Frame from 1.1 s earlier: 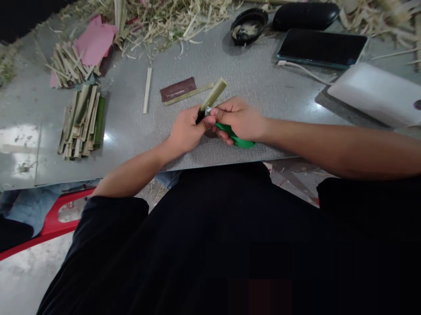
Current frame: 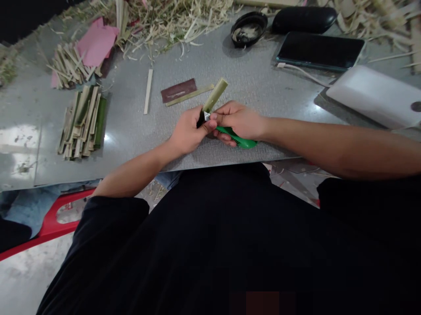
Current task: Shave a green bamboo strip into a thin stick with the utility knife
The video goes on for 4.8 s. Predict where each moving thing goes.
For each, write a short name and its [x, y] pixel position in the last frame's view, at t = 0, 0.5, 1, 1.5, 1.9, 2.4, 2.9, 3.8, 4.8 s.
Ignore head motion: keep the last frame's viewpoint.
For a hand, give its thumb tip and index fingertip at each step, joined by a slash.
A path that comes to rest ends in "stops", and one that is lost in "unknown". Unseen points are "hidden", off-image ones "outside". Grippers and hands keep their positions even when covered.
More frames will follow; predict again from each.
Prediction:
left hand: [217, 123]/[203, 125] [216, 127]/[202, 125] [217, 128]/[202, 125] [217, 123]/[202, 125] [219, 127]/[201, 121] [217, 132]/[205, 119] [219, 132]/[207, 119] [216, 123]/[205, 118] [216, 126]/[206, 115]

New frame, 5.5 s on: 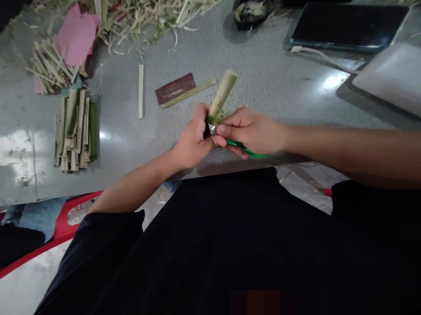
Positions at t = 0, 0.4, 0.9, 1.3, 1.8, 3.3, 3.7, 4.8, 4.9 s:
green bamboo strip: [220, 99] [218, 116] [208, 95] [215, 95] [205, 94] [219, 106] [216, 104] stops
green utility knife: [237, 145] [229, 146] [231, 135] [239, 139] [239, 123] [242, 142] stops
left hand: [223, 147]/[209, 124] [227, 141]/[210, 130] [227, 119]/[207, 119] [225, 126]/[210, 114] [228, 118]/[204, 104] [231, 149]/[219, 124] [229, 133]/[216, 129] [235, 148]/[210, 133] [235, 148]/[209, 133]
right hand: [200, 130]/[224, 145] [201, 134]/[224, 147] [193, 112]/[222, 132] [194, 119]/[223, 136] [206, 91]/[222, 117] [204, 133]/[229, 144] [199, 128]/[223, 141] [202, 135]/[225, 144] [202, 134]/[224, 144]

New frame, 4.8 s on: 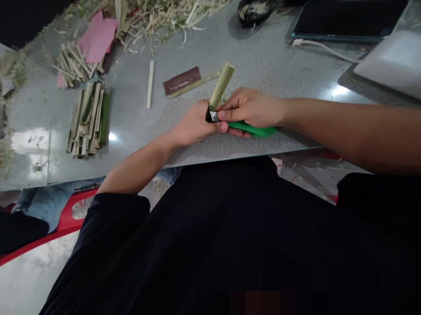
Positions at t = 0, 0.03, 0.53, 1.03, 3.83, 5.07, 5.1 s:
left hand: [237, 131]/[214, 121] [236, 132]/[213, 121] [237, 121]/[213, 122] [235, 123]/[215, 123] [229, 106]/[214, 108] [220, 113]/[211, 106] [221, 114]/[211, 107]
right hand: [206, 120]/[227, 130] [205, 119]/[227, 130] [205, 118]/[225, 129] [206, 116]/[225, 129] [199, 103]/[224, 121] stops

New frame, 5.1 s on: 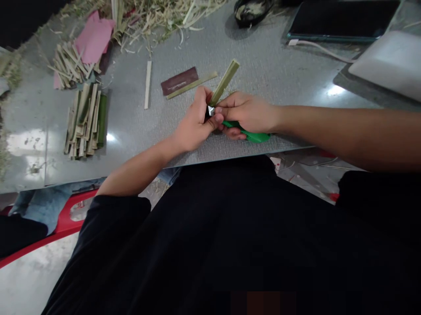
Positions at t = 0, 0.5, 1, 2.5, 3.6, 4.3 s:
green bamboo strip: [221, 88] [219, 86] [217, 78] [222, 83] [223, 82] [219, 79]
left hand: [219, 114]/[210, 107] [222, 110]/[210, 105] [229, 103]/[209, 100] [221, 109]/[206, 107] [224, 103]/[200, 104] [219, 101]/[201, 104]
right hand: [197, 104]/[223, 122] [195, 98]/[223, 122] [201, 90]/[224, 111] [198, 102]/[222, 120] [196, 102]/[222, 118] [197, 98]/[222, 115]

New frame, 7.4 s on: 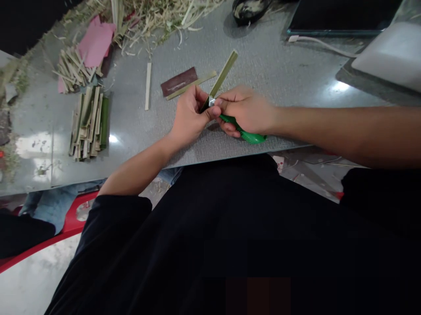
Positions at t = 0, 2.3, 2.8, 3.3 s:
green utility knife: [237, 125] [241, 125] [241, 126] [245, 105]
right hand: [197, 102]/[219, 115] [196, 107]/[220, 117] [199, 108]/[221, 119] [219, 66]/[228, 101]

